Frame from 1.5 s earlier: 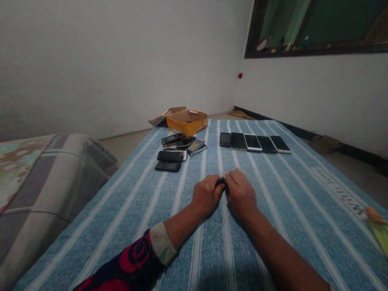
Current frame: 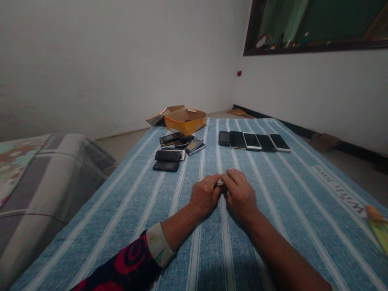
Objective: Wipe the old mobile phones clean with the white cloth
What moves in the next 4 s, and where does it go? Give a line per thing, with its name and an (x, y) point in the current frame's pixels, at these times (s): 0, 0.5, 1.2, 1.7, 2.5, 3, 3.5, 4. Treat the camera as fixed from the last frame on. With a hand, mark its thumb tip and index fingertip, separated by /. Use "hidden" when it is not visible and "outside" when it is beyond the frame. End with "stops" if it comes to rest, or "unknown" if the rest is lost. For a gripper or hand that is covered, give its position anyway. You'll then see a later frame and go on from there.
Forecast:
white cloth: (221, 182) (220, 183) (227, 186) (223, 184) (225, 176) (223, 184) (239, 182) (230, 181)
right hand: (229, 185)/(220, 176) (226, 185)/(217, 181) (233, 180)/(225, 177) (230, 189)/(216, 174) (229, 178)/(224, 181) (227, 184)/(216, 182) (239, 173)/(239, 169) (232, 181)/(222, 179)

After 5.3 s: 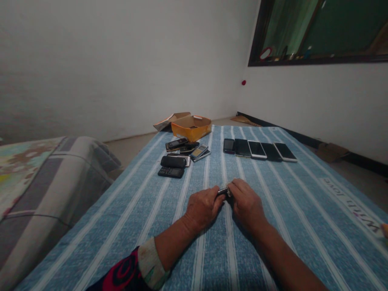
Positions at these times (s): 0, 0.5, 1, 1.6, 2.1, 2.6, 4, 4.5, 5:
black smartphone with silver edge: (225, 192) (229, 191) (230, 191) (232, 190) (234, 188) (228, 191) (228, 190) (227, 192) (225, 192)
white cloth: (230, 192) (236, 190) (233, 187) (229, 184) (230, 183) (226, 187) (234, 187) (234, 185) hidden
left hand: (222, 196)/(219, 196) (222, 194)/(219, 197) (222, 195)/(221, 186) (222, 195)/(223, 194) (221, 195)/(222, 196) (222, 195)/(222, 193) (221, 195)/(220, 188) stops
right hand: (233, 193)/(225, 191) (239, 190)/(230, 189) (225, 195)/(218, 196) (228, 196)/(218, 192) (226, 197)/(216, 190) (231, 194)/(222, 189) (237, 191)/(229, 184) (237, 191)/(228, 184) (232, 193)/(225, 186)

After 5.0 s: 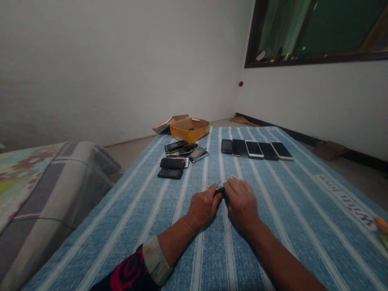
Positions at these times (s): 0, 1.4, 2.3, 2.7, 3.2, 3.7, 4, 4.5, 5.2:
black smartphone with silver edge: (223, 192) (230, 188) (226, 190) (230, 189) (225, 191) (226, 190) (227, 189) (227, 186) (221, 196)
white cloth: hidden (231, 181) (231, 187) (231, 188) (231, 190) (239, 188) (245, 193) (247, 191) (225, 192)
left hand: (219, 194)/(219, 190) (220, 194)/(220, 191) (219, 195)/(218, 190) (220, 195)/(220, 193) (220, 195)/(219, 192) (217, 195)/(218, 192) (217, 194)/(217, 189) (215, 193)/(217, 190) (224, 207)/(224, 197)
right hand: (229, 192)/(222, 185) (224, 195)/(217, 187) (236, 190)/(227, 184) (225, 195)/(216, 192) (238, 192)/(226, 187) (242, 188)/(232, 181) (241, 184)/(236, 178) (242, 184)/(237, 177) (236, 193)/(222, 185)

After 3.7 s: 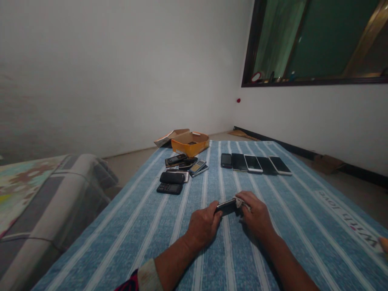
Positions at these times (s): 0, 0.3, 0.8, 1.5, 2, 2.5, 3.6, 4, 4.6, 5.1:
black smartphone with silver edge: (227, 206) (228, 205) (228, 202) (222, 213) (222, 204) (226, 206) (227, 205) (225, 204) (225, 203) (224, 209)
white cloth: (241, 204) (246, 210) (249, 208) (227, 209) (228, 205) (235, 203) (238, 213) (236, 216) (237, 204) (231, 206)
left hand: (218, 212)/(219, 208) (218, 210)/(218, 204) (217, 210)/(218, 206) (225, 225)/(226, 214) (226, 209)/(229, 198) (229, 204)/(231, 196) (223, 200)/(227, 195) (219, 199)/(224, 196) (216, 204)/(218, 202) (216, 215)/(215, 216)
right hand: (244, 205)/(234, 197) (243, 200)/(237, 193) (243, 200)/(238, 193) (237, 210)/(223, 201) (237, 209)/(223, 197) (239, 205)/(231, 193) (235, 205)/(231, 193) (232, 208)/(227, 197) (241, 208)/(230, 198) (242, 211)/(230, 204)

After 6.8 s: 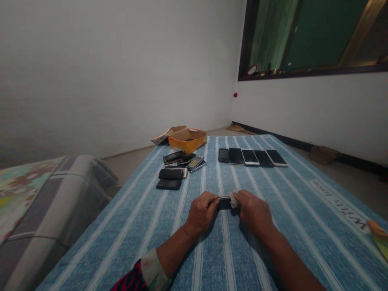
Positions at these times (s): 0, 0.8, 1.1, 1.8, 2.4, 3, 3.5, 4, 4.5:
white cloth: (234, 201) (232, 198) (220, 198) (220, 197) (223, 197) (237, 196) (245, 205) (242, 202) (235, 190)
right hand: (243, 204)/(231, 198) (239, 201)/(231, 196) (224, 203)/(217, 195) (225, 205)/(217, 193) (231, 204)/(223, 192) (244, 200)/(234, 189) (245, 198)/(237, 188) (243, 196)/(236, 185) (242, 196)/(234, 184)

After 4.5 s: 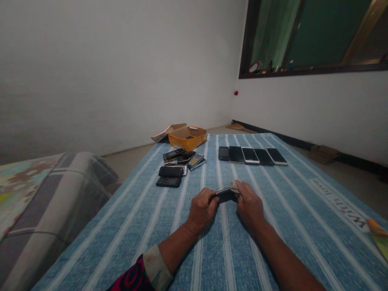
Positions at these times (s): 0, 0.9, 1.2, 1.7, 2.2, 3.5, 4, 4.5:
white cloth: (235, 188) (219, 192) (218, 193) (220, 191) (219, 191) (216, 193) (219, 192) (220, 193)
left hand: (215, 198)/(217, 199) (219, 200)/(218, 198) (219, 199)/(218, 199) (214, 195)/(218, 198) (213, 192)/(217, 195) (210, 190)/(212, 198) (217, 198)/(219, 192) (217, 200)/(219, 190)
right hand: (242, 194)/(233, 182) (225, 199)/(216, 188) (225, 200)/(216, 188) (225, 200)/(215, 189) (226, 200)/(215, 188) (226, 201)/(214, 188) (227, 201)/(216, 188) (230, 200)/(218, 187)

